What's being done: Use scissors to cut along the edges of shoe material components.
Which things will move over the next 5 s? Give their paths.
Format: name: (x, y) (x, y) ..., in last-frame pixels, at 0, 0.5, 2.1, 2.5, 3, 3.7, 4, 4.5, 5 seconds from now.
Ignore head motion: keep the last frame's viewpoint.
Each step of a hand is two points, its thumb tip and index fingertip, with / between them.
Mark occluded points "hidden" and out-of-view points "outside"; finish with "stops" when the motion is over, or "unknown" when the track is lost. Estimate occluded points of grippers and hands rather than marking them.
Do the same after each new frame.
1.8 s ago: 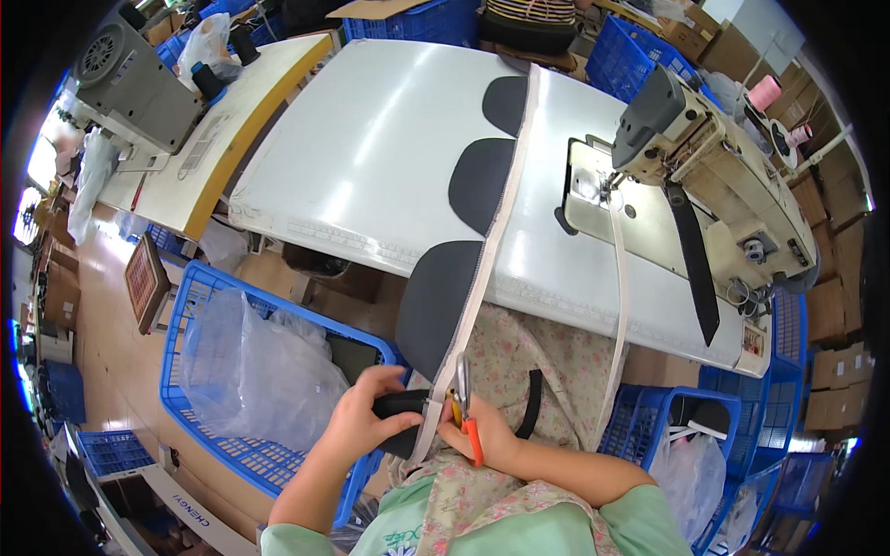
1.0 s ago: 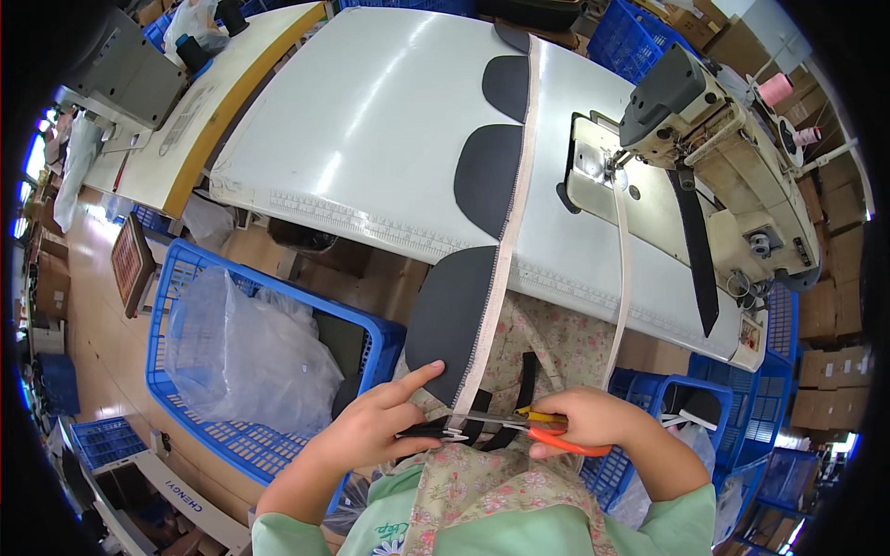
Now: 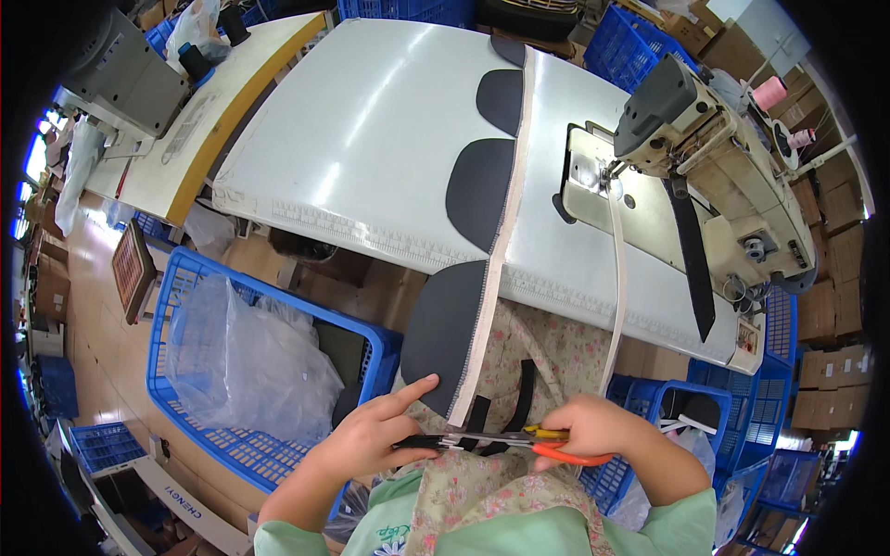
orange and yellow handled scissors: (535, 442) (485, 311) (530, 430) (530, 429) (529, 431) (504, 288) (478, 350) (481, 418) (541, 436)
white tape strip with dark shoe pieces: (489, 247) (479, 220) (486, 247) (486, 247) (485, 242) (483, 235) (468, 231) (479, 241) (500, 251)
stack of cut dark shoe pieces: (424, 443) (367, 438) (422, 433) (424, 434) (416, 447) (404, 465) (409, 398) (415, 442) (434, 443)
left hand: (431, 458)/(409, 439) (391, 452)/(373, 429) (434, 448)/(412, 427) (435, 450)/(413, 429) unknown
right hand: (532, 468)/(566, 444) (451, 337)/(468, 332) (531, 469)/(546, 427) (531, 469)/(540, 426) (527, 469)/(546, 430) (463, 321)/(483, 316) (443, 364)/(462, 360) (454, 446)/(466, 434) (543, 472)/(547, 432)

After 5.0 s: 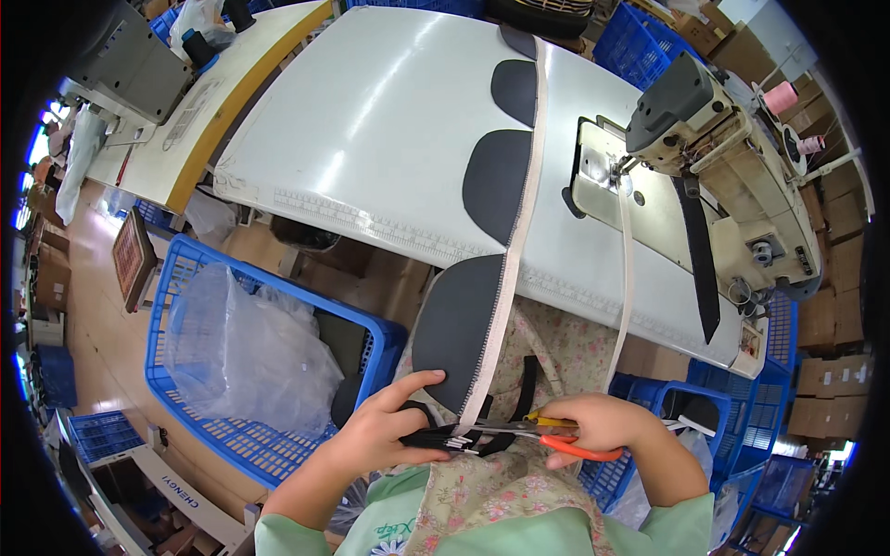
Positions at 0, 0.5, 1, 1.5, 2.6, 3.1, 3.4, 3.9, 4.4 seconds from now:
orange and yellow handled scissors: (542, 434) (539, 430) (541, 297) (472, 404) (542, 439) (541, 293) (502, 339) (487, 407) (569, 433)
white tape strip with dark shoe pieces: (506, 243) (507, 242) (503, 229) (490, 224) (515, 250) (507, 237) (485, 233) (499, 231) (507, 241)
stack of cut dark shoe pieces: (434, 439) (435, 438) (419, 459) (412, 415) (437, 443) (419, 460) (401, 429) (421, 427) (432, 441)
left hand: (442, 457)/(419, 430) (446, 455)/(420, 429) (426, 477)/(406, 451) (434, 438)/(411, 400) (447, 461)/(423, 431) (425, 480)/(407, 454) (419, 445)/(392, 415) (436, 448)/(416, 415) (443, 458)/(424, 427)
right hand: (544, 470)/(549, 429) (539, 466)/(558, 428) (502, 331)/(523, 322) (440, 416)/(449, 404) (540, 474)/(563, 437) (494, 334)/(516, 319) (466, 354)/(486, 347) (458, 429)/(467, 418) (573, 478)/(573, 433)

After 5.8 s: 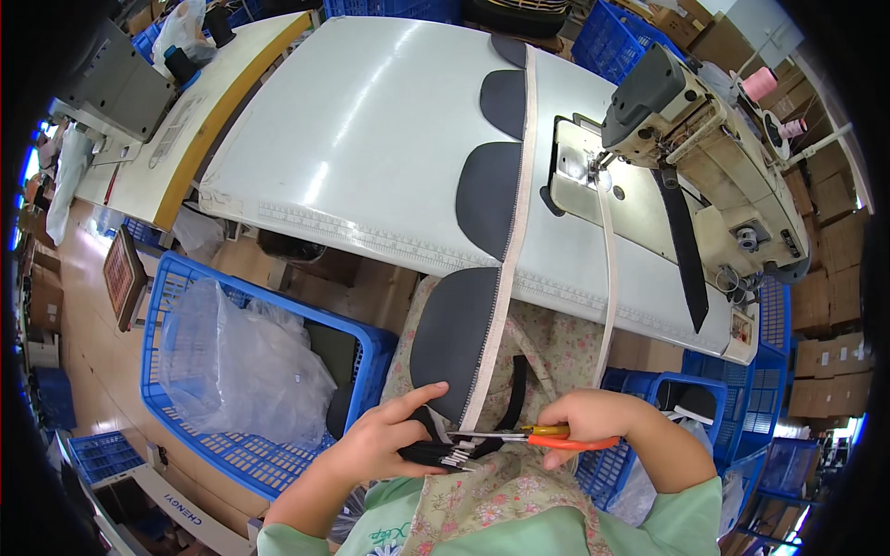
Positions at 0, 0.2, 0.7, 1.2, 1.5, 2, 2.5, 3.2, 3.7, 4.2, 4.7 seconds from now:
orange and yellow handled scissors: (535, 438) (586, 407) (523, 304) (503, 325) (487, 375) (510, 430) (539, 438) (536, 440) (508, 287) (469, 393) (558, 433)
white tape strip with dark shoe pieces: (501, 247) (493, 246) (490, 235) (478, 234) (472, 235) (479, 226) (488, 243) (490, 241) (477, 223) (467, 212) (482, 239)
stack of cut dark shoe pieces: (432, 453) (428, 452) (269, 411) (336, 418) (336, 416) (334, 409) stops
stack of cut dark shoe pieces: hidden hidden hidden hidden hidden hidden hidden (433, 440) (412, 455) (400, 381) (418, 431)
left hand: (440, 467)/(422, 441) (434, 466)/(418, 441) (289, 420)/(261, 398) (345, 392)/(331, 384) (377, 344)/(376, 326) (416, 426)/(412, 419) (423, 437)/(416, 428) (425, 442)/(417, 434) (407, 466)/(403, 458) (411, 382)/(402, 369) (429, 438)/(420, 423)
right hand: (544, 474)/(555, 443) (560, 445)/(570, 415) (480, 333)/(500, 326) (462, 355)/(483, 346) (448, 384)/(464, 380) (488, 447)/(503, 418) (544, 477)/(539, 429) (537, 474)/(556, 445) (466, 321)/(482, 313) (439, 401)/(452, 393) (556, 467)/(553, 424)

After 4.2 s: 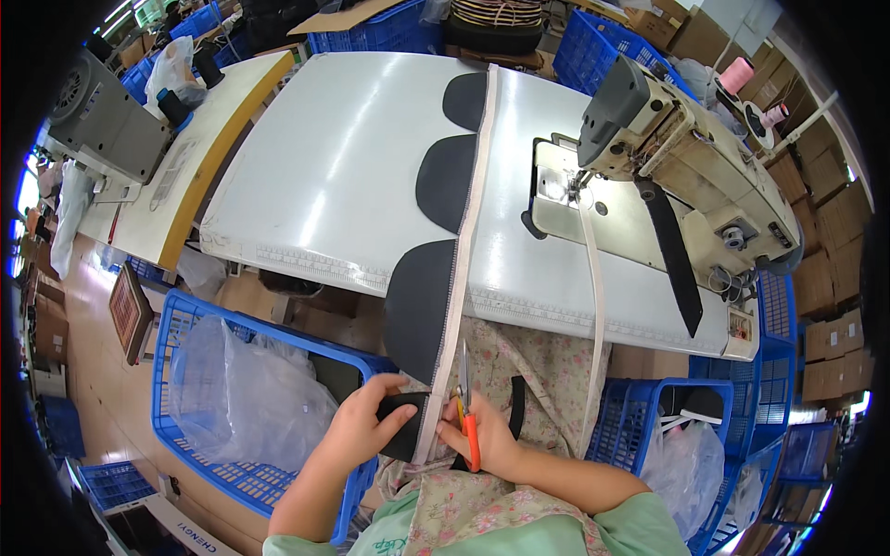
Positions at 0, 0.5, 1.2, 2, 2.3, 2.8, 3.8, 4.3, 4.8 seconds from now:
orange and yellow handled scissors: (467, 414) (555, 448) (539, 454) (475, 400) (486, 431) (549, 438) (507, 310) (484, 409) (565, 442)
white tape strip with dark shoe pieces: (453, 242) (467, 268) (470, 268) (463, 241) (469, 250) (477, 267) (480, 258) (475, 252) (484, 268)
stack of cut dark shoe pieces: (399, 406) (418, 452) (432, 454) (415, 398) (416, 440) (435, 455) (421, 487) (417, 422) (433, 459)
left hand: (410, 407)/(401, 395) (429, 459)/(420, 445) (430, 462)/(417, 450) (425, 419)/(411, 400) (431, 447)/(417, 430) (438, 468)/(417, 456) (418, 501)/(406, 484) (431, 432)/(414, 407) (438, 474)/(417, 454)
right hand: (439, 423)/(450, 415) (554, 480)/(551, 439) (534, 480)/(565, 458) (444, 410)/(453, 404) (460, 449)/(470, 439) (553, 475)/(562, 437) (468, 341)/(485, 334) (450, 432)/(460, 421) (567, 476)/(560, 436)

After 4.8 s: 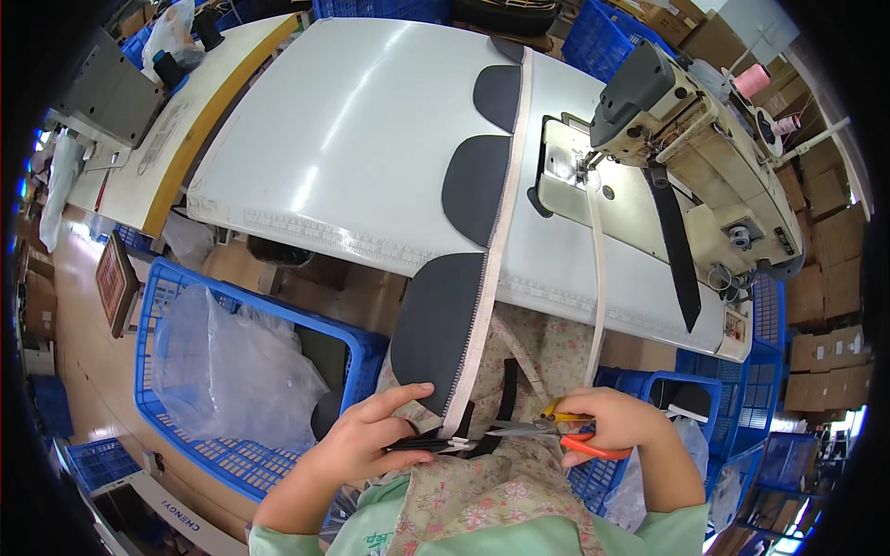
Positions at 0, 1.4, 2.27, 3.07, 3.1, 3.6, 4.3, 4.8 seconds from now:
orange and yellow handled scissors: (559, 431) (493, 353) (555, 439) (542, 444) (548, 440) (507, 306) (492, 409) (551, 426)
stack of cut dark shoe pieces: (423, 443) (408, 418) (423, 447) (427, 453) (425, 453) (400, 459) (420, 429) (427, 444)
left hand: (427, 460)/(406, 438) (422, 421)/(396, 400) (430, 466)/(407, 437) (430, 470)/(404, 443) (429, 471)/(403, 444) (408, 480)/(386, 453) (435, 448)/(413, 415) (435, 463)/(410, 434)
right hand: (561, 466)/(554, 424) (456, 367)/(472, 365) (554, 480)/(555, 436) (548, 473)/(561, 443) (555, 472)/(566, 441) (466, 331)/(484, 322) (454, 434)/(465, 424) (557, 465)/(562, 425)

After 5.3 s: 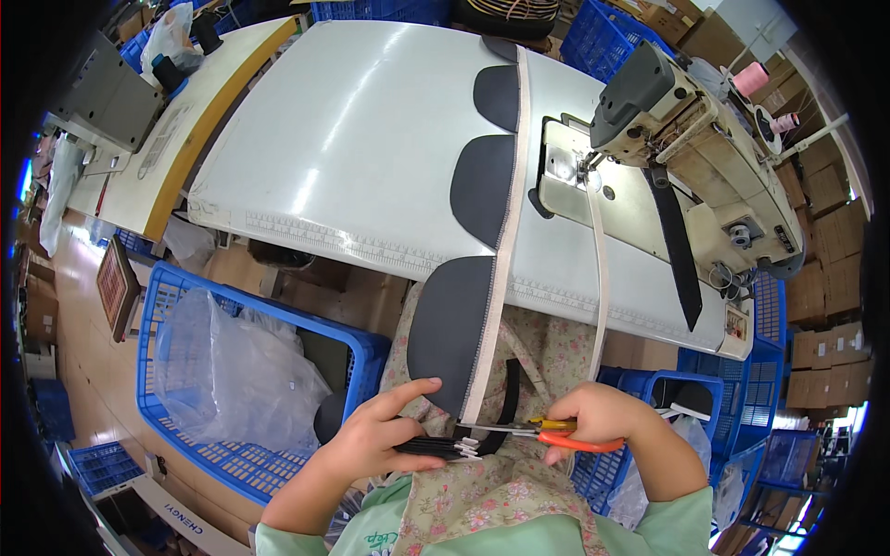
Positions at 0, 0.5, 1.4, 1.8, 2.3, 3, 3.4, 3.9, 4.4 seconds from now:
orange and yellow handled scissors: (542, 432) (520, 287) (506, 432) (564, 441) (545, 445) (511, 313) (487, 388) (537, 434) (540, 430)
white tape strip with dark shoe pieces: (495, 243) (492, 234) (493, 236) (501, 254) (501, 253) (491, 230) (483, 226) (490, 246) (493, 246)
stack of cut dark shoe pieces: (434, 446) (431, 475) (420, 442) (435, 453) (435, 454) (415, 464) (414, 397) (422, 445) (430, 446)
left hand: (440, 466)/(414, 437) (432, 493)/(412, 465) (431, 461)/(415, 426) (441, 473)/(416, 439) (441, 473)/(415, 442) (430, 485)/(407, 447) (434, 418)/(403, 392) (430, 473)/(416, 433) (439, 467)/(417, 431)
right hand: (544, 466)/(566, 435) (477, 328)/(498, 320) (475, 445)/(485, 429) (565, 477)/(565, 436) (545, 475)/(568, 447) (477, 335)/(494, 329) (451, 409)/(462, 401) (533, 471)/(535, 439) (541, 466)/(559, 433)

